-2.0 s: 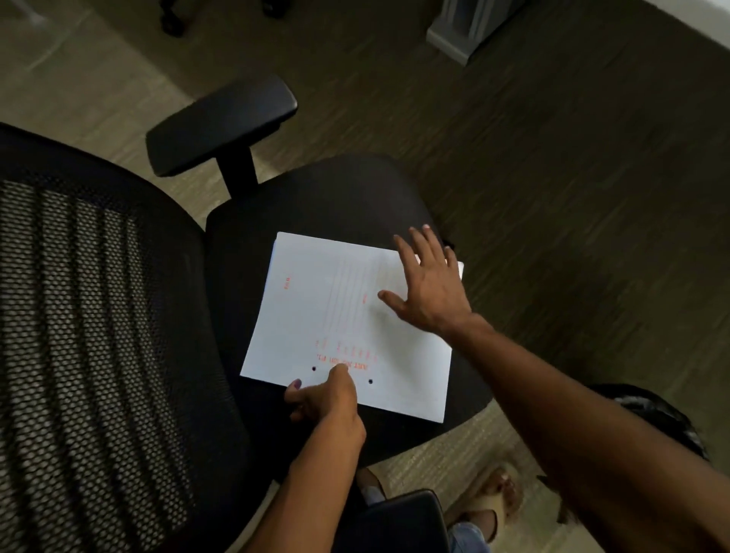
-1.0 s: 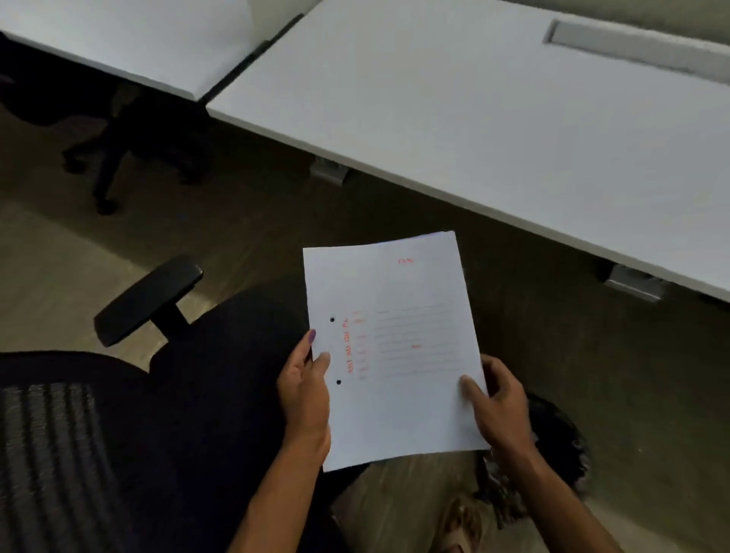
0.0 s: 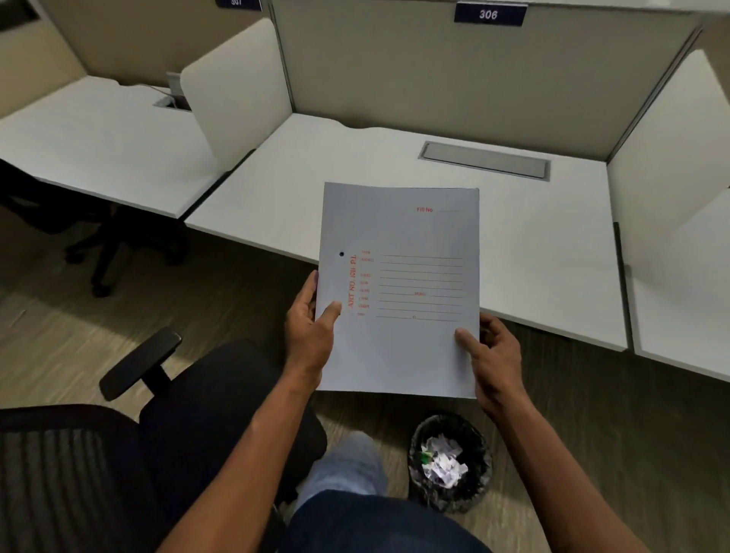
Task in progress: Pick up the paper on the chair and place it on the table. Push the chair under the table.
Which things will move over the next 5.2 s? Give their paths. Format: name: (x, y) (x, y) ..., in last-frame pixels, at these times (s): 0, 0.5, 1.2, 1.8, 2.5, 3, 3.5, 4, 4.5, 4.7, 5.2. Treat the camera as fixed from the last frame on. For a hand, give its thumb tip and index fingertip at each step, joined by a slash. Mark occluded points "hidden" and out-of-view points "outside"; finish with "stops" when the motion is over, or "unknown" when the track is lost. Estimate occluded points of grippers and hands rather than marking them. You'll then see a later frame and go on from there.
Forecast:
white paper file with orange print: (399, 288) (411, 249) (390, 165) (383, 141) (375, 149) (382, 155) (385, 153) stops
left hand: (339, 301)/(325, 269) (359, 242)/(350, 223) (346, 152)/(341, 143) (344, 136)/(340, 130) (349, 142)/(347, 138) (358, 172)/(356, 159) (362, 167)/(359, 155) (361, 167)/(359, 155) (364, 143)/(360, 126) (367, 124)/(363, 104) (385, 95)/(378, 67)
right hand: (457, 330)/(464, 316) (451, 277)/(458, 266) (415, 182)/(423, 178) (407, 160)/(414, 143) (387, 162)/(401, 160) (381, 175)/(394, 168) (387, 174)/(397, 164) (387, 172)/(399, 162) (392, 148)/(411, 135) (402, 133)/(420, 113) (430, 97)/(455, 69)

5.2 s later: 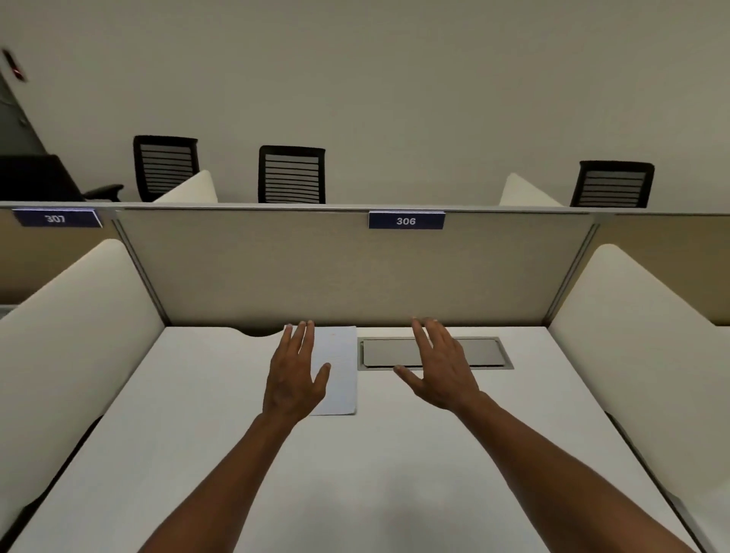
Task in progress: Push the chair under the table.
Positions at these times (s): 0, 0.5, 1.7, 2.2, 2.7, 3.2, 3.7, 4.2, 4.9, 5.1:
left hand: (326, 364)/(307, 325) (371, 436)/(342, 378) unknown
right hand: (397, 363)/(417, 318) (460, 414)/(479, 349) outside unknown

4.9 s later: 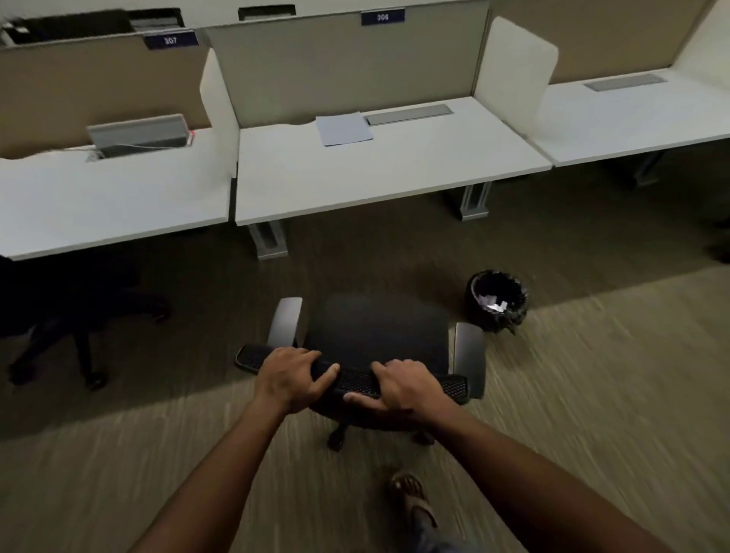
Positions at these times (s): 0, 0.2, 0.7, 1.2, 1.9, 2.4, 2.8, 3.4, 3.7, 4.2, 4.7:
black mesh-back office chair: (365, 371) (369, 366) (383, 338) (394, 309) (395, 276) (398, 255) (400, 244) (389, 232) stops
left hand: (336, 363)/(316, 356) (349, 358)/(324, 364) (390, 326)/(360, 329) (408, 285)/(380, 285) (410, 227)/(381, 232) (407, 185)/(380, 195) (413, 173)/(385, 181) (415, 158)/(386, 169) (412, 156)/(386, 167) (406, 153)/(381, 164) (400, 151)/(380, 163)
right hand: (345, 394)/(380, 381) (357, 386)/(387, 373) (392, 337)/(412, 325) (420, 283)/(431, 275) (417, 225)/(427, 222) (411, 188)/(427, 189) (416, 173)/(426, 175) (418, 156)/(427, 161) (416, 154)/(425, 160) (410, 151)/(421, 157) (407, 147)/(411, 154)

